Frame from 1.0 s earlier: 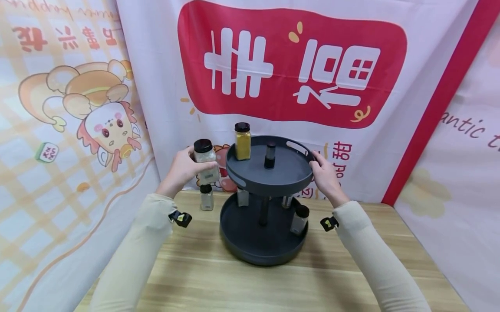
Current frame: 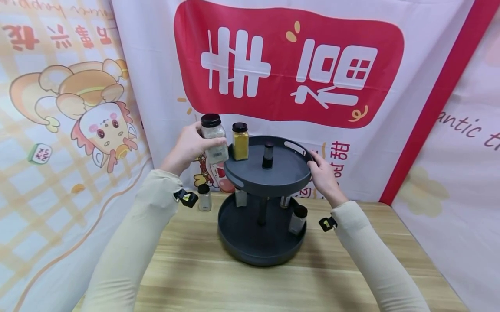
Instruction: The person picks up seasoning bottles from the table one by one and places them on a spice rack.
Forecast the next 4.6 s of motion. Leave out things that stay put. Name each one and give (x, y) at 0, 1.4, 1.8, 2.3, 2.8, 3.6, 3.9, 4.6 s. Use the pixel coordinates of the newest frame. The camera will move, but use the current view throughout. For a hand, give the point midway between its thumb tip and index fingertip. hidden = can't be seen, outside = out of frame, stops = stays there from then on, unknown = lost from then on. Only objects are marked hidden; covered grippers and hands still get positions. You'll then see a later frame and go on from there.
black-lidded jar of white seasoning: (214, 139) (236, 146) (237, 153) (235, 153) (235, 153) stops
left hand: (216, 134) (238, 144) (239, 150) (237, 151) (236, 149) (210, 159) (202, 169) (183, 195)

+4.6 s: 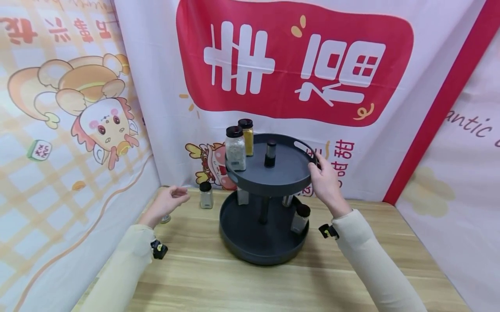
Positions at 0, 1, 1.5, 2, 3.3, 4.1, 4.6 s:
green-capped seasoning bottle: (165, 218) (165, 218) (165, 218) (161, 210) (162, 209) (160, 208) (162, 202)
left hand: (185, 193) (153, 217) (154, 207) (159, 201) (162, 206) (159, 204) (163, 199)

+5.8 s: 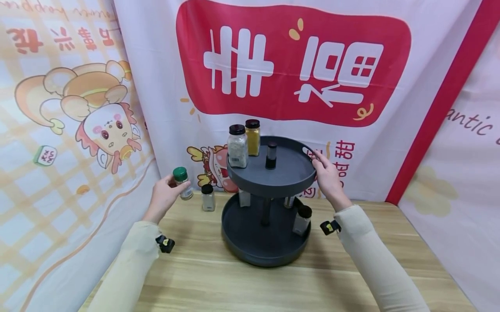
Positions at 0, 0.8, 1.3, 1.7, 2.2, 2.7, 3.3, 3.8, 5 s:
green-capped seasoning bottle: (183, 183) (196, 165) (203, 155) (208, 146) (219, 145) (229, 144) (235, 147) (237, 151) (237, 157)
left hand: (185, 179) (197, 161) (206, 152) (211, 143) (221, 141) (231, 139) (236, 143) (238, 148) (237, 155)

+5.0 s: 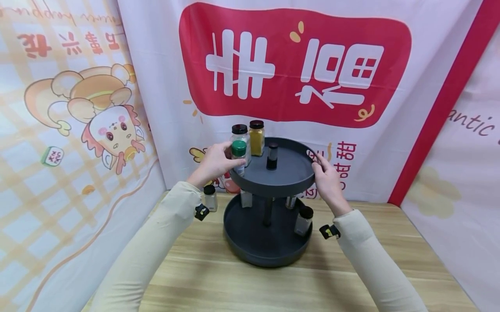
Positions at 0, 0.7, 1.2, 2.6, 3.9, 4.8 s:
left hand: (239, 156) (237, 155) (235, 154) (198, 189) (204, 196) (209, 196)

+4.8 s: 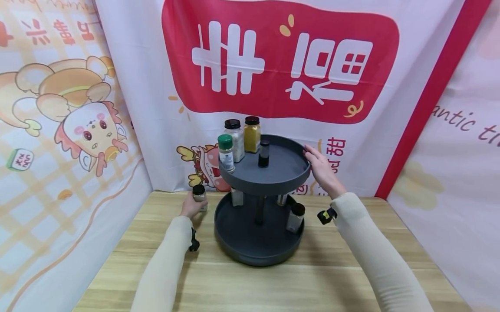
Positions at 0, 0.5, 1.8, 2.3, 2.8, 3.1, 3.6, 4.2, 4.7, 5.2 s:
black-lidded jar of beige seasoning: (200, 198) (199, 200) (199, 202) (200, 201) (198, 198) (198, 197) (196, 190) (194, 173) (193, 157) (197, 146)
left hand: (198, 196) (198, 198) (199, 201) (199, 198) (197, 195) (198, 194) (196, 185) (195, 171) (195, 151) (200, 139)

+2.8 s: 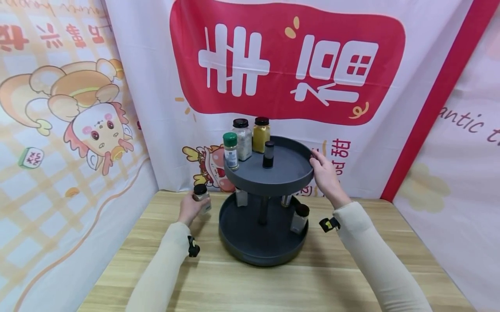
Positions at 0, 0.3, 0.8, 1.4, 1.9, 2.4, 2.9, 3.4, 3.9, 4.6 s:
black-lidded jar of beige seasoning: (202, 198) (203, 197) (201, 190) (200, 172) (198, 156) (203, 145) (216, 142) (229, 144) (233, 145) (235, 150)
left hand: (201, 195) (202, 194) (201, 185) (200, 171) (200, 151) (205, 139) (217, 136) (229, 141) (233, 144) (236, 147)

